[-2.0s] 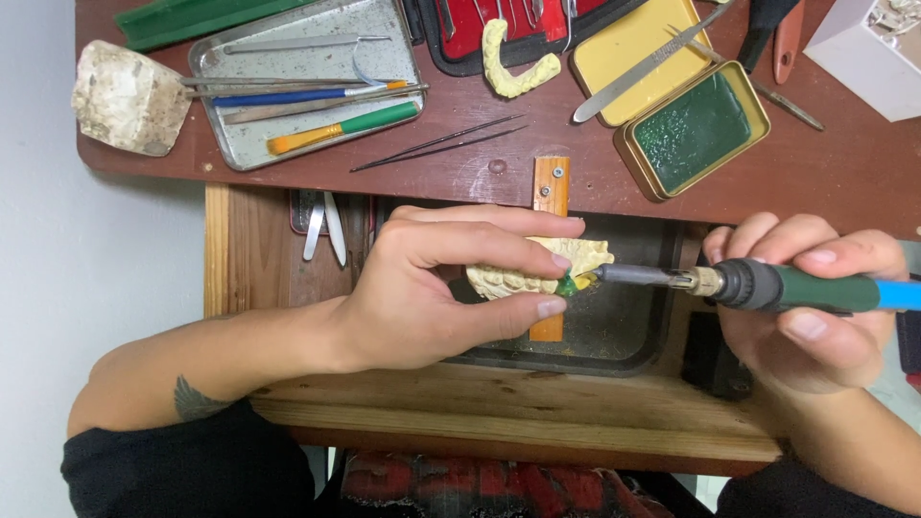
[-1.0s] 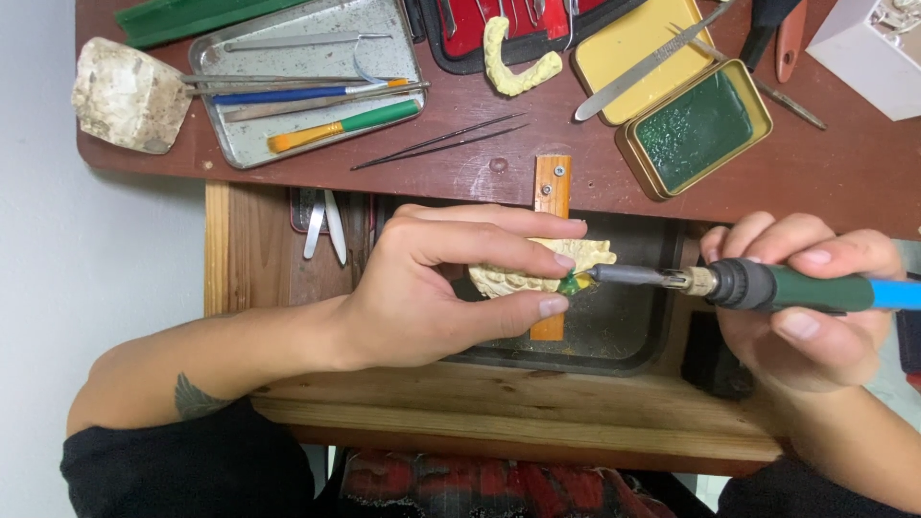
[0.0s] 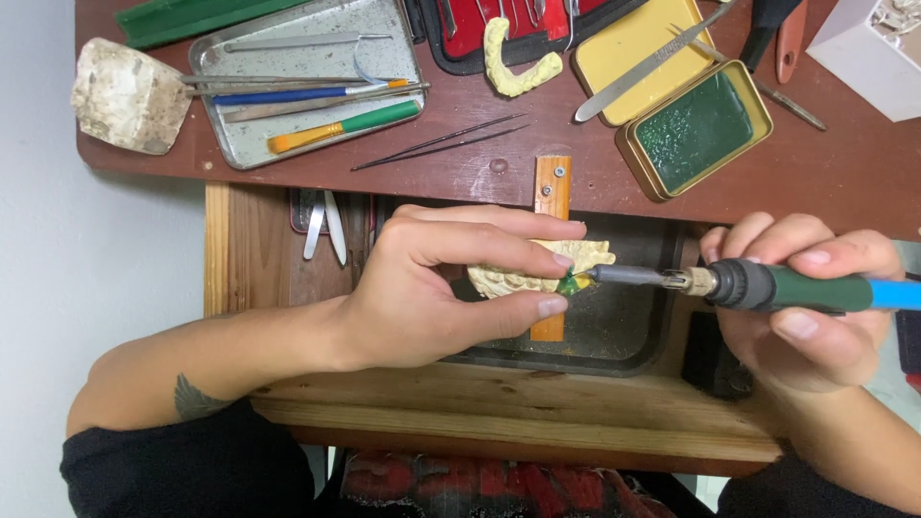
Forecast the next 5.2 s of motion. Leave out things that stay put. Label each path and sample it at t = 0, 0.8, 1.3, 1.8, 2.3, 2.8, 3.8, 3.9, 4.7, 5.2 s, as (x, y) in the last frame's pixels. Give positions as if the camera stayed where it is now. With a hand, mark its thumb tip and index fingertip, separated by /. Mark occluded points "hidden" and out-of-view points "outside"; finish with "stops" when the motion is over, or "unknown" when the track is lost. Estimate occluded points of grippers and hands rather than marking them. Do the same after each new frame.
yellow dental cast with green wax tooth: (541, 268) (540, 267) (537, 255) (533, 253) (539, 287) (540, 305) (540, 316) (540, 316) (540, 302) (536, 291)
soldering iron with green and blue handle: (764, 285) (763, 284) (792, 264) (816, 242) (849, 203) (842, 202) (838, 201) (837, 201) (827, 249) (825, 240)
left hand: (557, 306)/(560, 270) (555, 304)/(561, 268) (551, 289)/(557, 256) (545, 283)/(551, 253) (546, 324)/(555, 298) (550, 344)/(558, 315) (550, 363)/(556, 325) (550, 361)/(556, 324) (553, 343)/(554, 315) (549, 331)/(551, 303)
right hand: (785, 321)/(807, 268) (784, 321)/(805, 267) (819, 300)/(842, 249) (838, 280)/(867, 232) (877, 244)/(905, 189) (869, 240)/(902, 188) (864, 240)/(895, 185) (866, 241)/(897, 186) (848, 290)/(886, 240) (845, 282)/(881, 230)

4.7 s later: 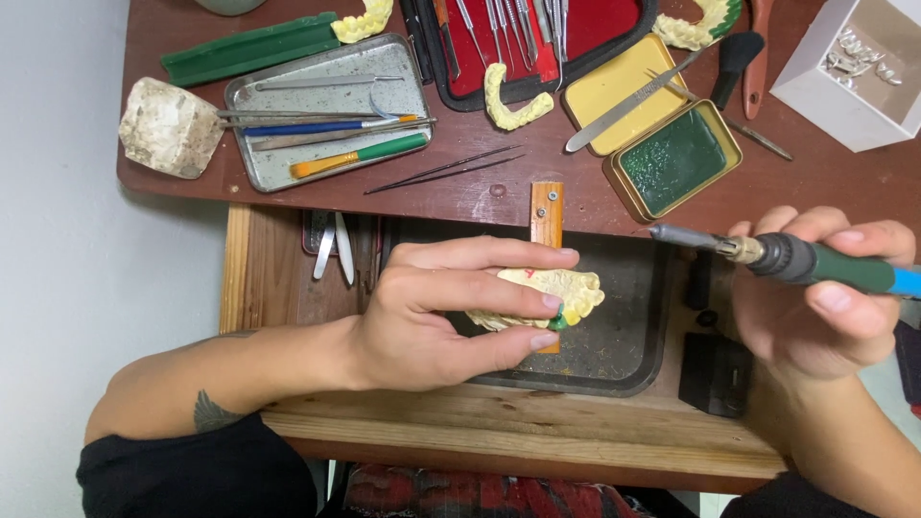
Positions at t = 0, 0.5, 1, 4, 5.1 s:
yellow dental cast with green wax tooth: (537, 298) (533, 289) (533, 287) (536, 293) (546, 331)
left hand: (549, 336)/(549, 308) (545, 326)/(547, 298) (545, 322)/(547, 295) (534, 325)/(545, 295) (542, 361)/(559, 335)

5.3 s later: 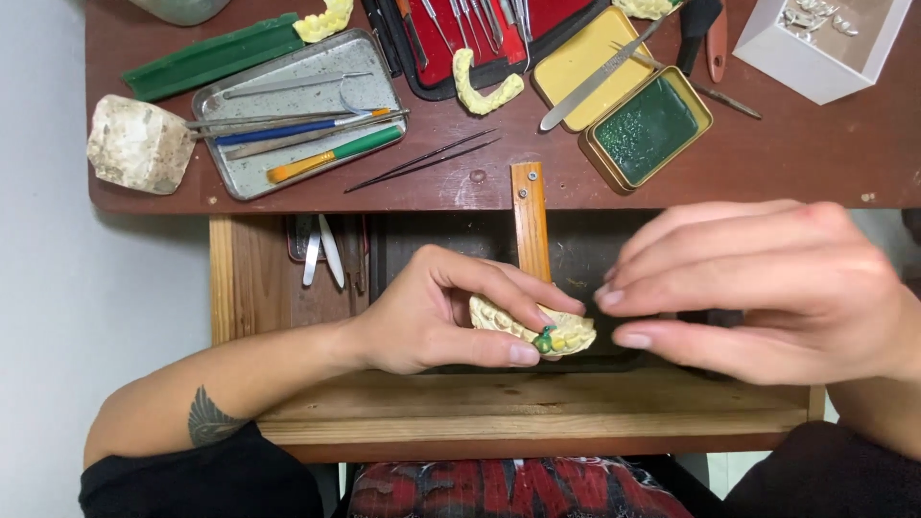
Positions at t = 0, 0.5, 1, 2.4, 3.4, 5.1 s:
yellow dental cast with green wax tooth: (532, 328) (531, 328) (531, 333) (532, 330) (529, 329) (531, 232)
left hand: (528, 359)/(544, 326) (530, 360)/(546, 324) (527, 361)/(544, 325) (530, 360)/(551, 322) (531, 361)/(550, 328) (546, 274)/(546, 239)
right hand: (625, 343)/(619, 305) (579, 335)/(541, 316) (582, 328)/(541, 320) (585, 326)/(547, 317) (570, 320)/(540, 324) (858, 272)/(863, 272)

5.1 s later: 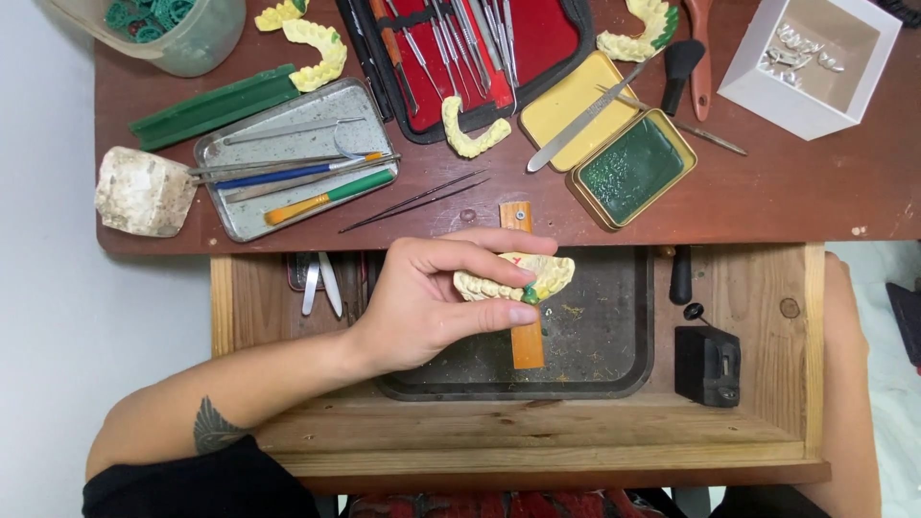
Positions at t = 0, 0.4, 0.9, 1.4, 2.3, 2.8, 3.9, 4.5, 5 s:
yellow dental cast with green wax tooth: (515, 278) (516, 285) (524, 319) (516, 323) (506, 314) (505, 316) (511, 332) stops
left hand: (530, 318)/(529, 285) (529, 327)/(528, 294) (530, 353)/(538, 323) (526, 354)/(528, 329) (522, 349)/(524, 315) (521, 350)/(523, 316) (524, 370)/(533, 336) stops

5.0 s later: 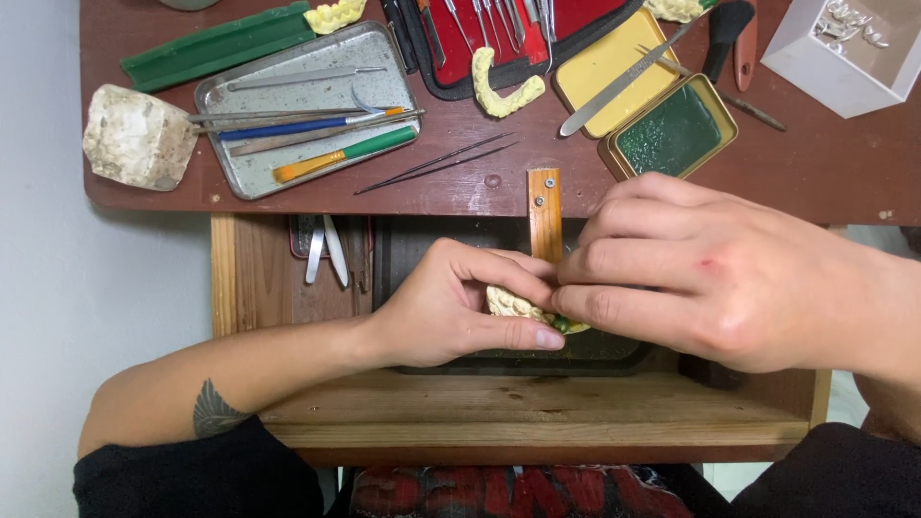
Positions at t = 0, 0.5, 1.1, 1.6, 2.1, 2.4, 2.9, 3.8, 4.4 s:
yellow dental cast with green wax tooth: (540, 309) (539, 312) (544, 308) (542, 299) (541, 259) (544, 253) (531, 249) (541, 264) (540, 265)
left hand: (552, 345)/(565, 307) (556, 347)/(565, 309) (556, 345)/(568, 310) (555, 337)/(569, 299) (554, 290)/(558, 260) (558, 281)/(570, 234) (555, 280)/(552, 171) (555, 291)/(561, 260) (551, 291)/(554, 262)
right hand: (592, 311)/(551, 292) (583, 316)/(549, 294) (599, 312)/(548, 284) (590, 259)/(584, 236) (597, 234)/(596, 208) (584, 239)/(590, 230) (550, 261)/(541, 274) (576, 251)/(564, 243) (598, 234)/(592, 232)

